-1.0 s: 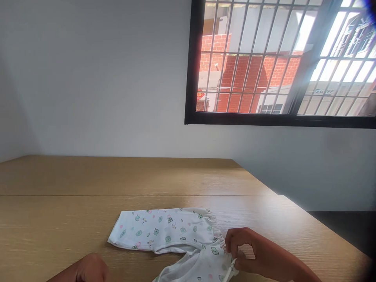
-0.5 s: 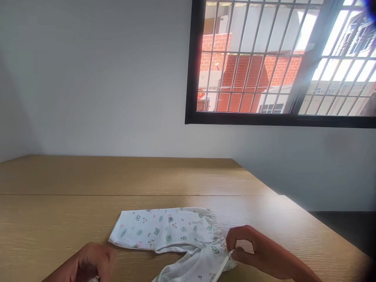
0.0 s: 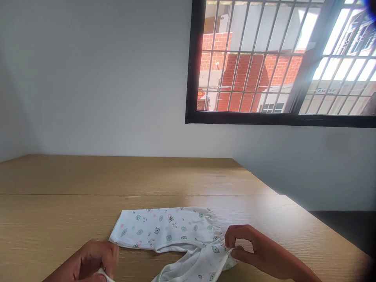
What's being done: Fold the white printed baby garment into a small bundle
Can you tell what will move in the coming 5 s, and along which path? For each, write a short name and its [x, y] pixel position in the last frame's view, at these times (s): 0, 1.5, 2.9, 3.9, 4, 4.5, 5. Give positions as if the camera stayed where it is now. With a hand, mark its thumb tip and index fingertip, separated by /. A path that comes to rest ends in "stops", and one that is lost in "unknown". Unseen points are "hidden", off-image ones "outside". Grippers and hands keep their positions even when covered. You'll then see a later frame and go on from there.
white printed baby pants: [183, 240] [182, 241] [180, 245] [178, 250] stops
right hand: [234, 250]/[230, 245] [236, 253]/[232, 248] [244, 257]/[236, 253] [256, 270]/[243, 260] [264, 278]/[244, 262] [268, 271]/[249, 262] [267, 274]/[249, 264]

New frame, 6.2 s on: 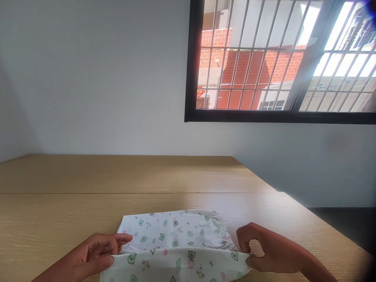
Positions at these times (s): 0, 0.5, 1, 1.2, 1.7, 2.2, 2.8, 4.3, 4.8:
white printed baby pants: [176, 250] [174, 249] [170, 247] [170, 247] [170, 244] [169, 244] [168, 245] [171, 240] [170, 234]
left hand: [111, 253]/[114, 256] [111, 248]/[114, 250] [113, 244]/[110, 249] [113, 242]/[110, 248] [117, 235]/[109, 247] [116, 233]/[110, 246] [117, 229]/[114, 240] [119, 215]/[114, 228] [126, 206]/[121, 216]
right hand: [259, 260]/[250, 254] [251, 253]/[244, 245] [244, 243]/[241, 240] [241, 239]/[240, 238] [238, 233]/[241, 236] [234, 227]/[239, 234] [232, 224]/[237, 231] [228, 214]/[232, 225] [226, 213]/[230, 221]

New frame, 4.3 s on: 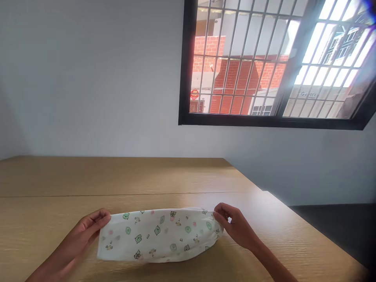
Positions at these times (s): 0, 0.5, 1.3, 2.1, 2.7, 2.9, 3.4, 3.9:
white printed baby pants: [161, 235] [161, 230] stops
left hand: [112, 214]/[107, 226] [119, 205]/[115, 215] [117, 204]/[115, 211] [120, 206]/[118, 211] [120, 209]/[117, 216] stops
right hand: [214, 210]/[218, 220] [213, 209]/[216, 216] [210, 206]/[212, 213] [208, 206]/[209, 212] [206, 211]/[205, 207] stops

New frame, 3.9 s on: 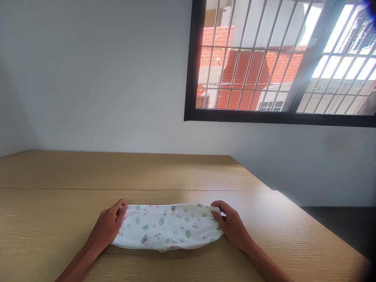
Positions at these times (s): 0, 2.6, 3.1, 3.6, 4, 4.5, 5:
right hand: [214, 210]/[212, 208] [145, 234]/[142, 218] [157, 224]/[153, 210] [160, 218]/[161, 202] [160, 220]/[163, 203] [163, 223]/[168, 205] [166, 224]/[172, 203]

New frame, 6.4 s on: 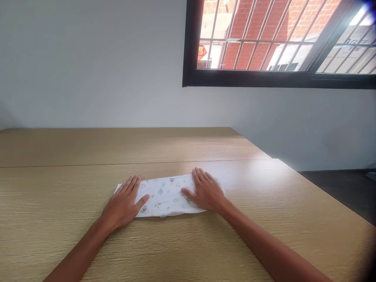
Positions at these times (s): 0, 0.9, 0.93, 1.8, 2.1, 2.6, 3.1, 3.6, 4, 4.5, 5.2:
left hand: [147, 194]/[139, 177] [146, 194]/[138, 176] [146, 194]/[138, 176] [167, 215]/[172, 199] [161, 212]/[168, 204] [156, 210]/[162, 211] [158, 214]/[163, 218] [157, 216]/[155, 218] [162, 215]/[163, 217] [166, 212]/[169, 212] [162, 213]/[166, 219]
right hand: [181, 188]/[193, 170] [184, 186]/[194, 167] [184, 186]/[194, 166] [176, 207]/[168, 203] [177, 204]/[173, 206] [178, 203]/[178, 208] [178, 209]/[183, 214] [180, 212]/[185, 214] [185, 215]/[180, 214] [184, 208]/[182, 211] [193, 213]/[184, 210]

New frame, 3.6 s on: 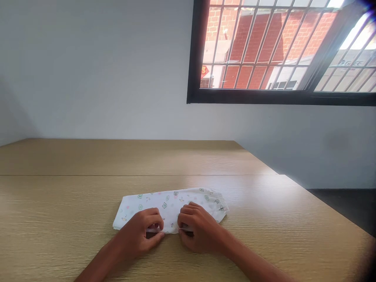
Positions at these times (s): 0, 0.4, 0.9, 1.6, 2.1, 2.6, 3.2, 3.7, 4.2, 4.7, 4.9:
white printed baby pants: [171, 211] [171, 211] [171, 210] [171, 210] [171, 211] [171, 212] [170, 212] [170, 212] [177, 225] [177, 229] [177, 229]
left hand: [160, 232]/[158, 234] [165, 230]/[166, 233] [169, 228]/[172, 228] [165, 229]/[169, 236] [168, 233]/[170, 240] [166, 236]/[168, 240] [168, 242]/[181, 239] [165, 236]/[172, 237] [182, 280]/[187, 232] [180, 238]/[183, 214] [181, 242]/[181, 209]
right hand: [183, 229]/[189, 231] [188, 232]/[183, 231] [188, 225]/[185, 227] [196, 231]/[187, 227] [207, 233]/[198, 229] [194, 230]/[199, 235] [195, 229]/[198, 232] [193, 230]/[192, 228] [195, 230]/[193, 231] [188, 227]/[179, 207] [187, 235]/[178, 206]

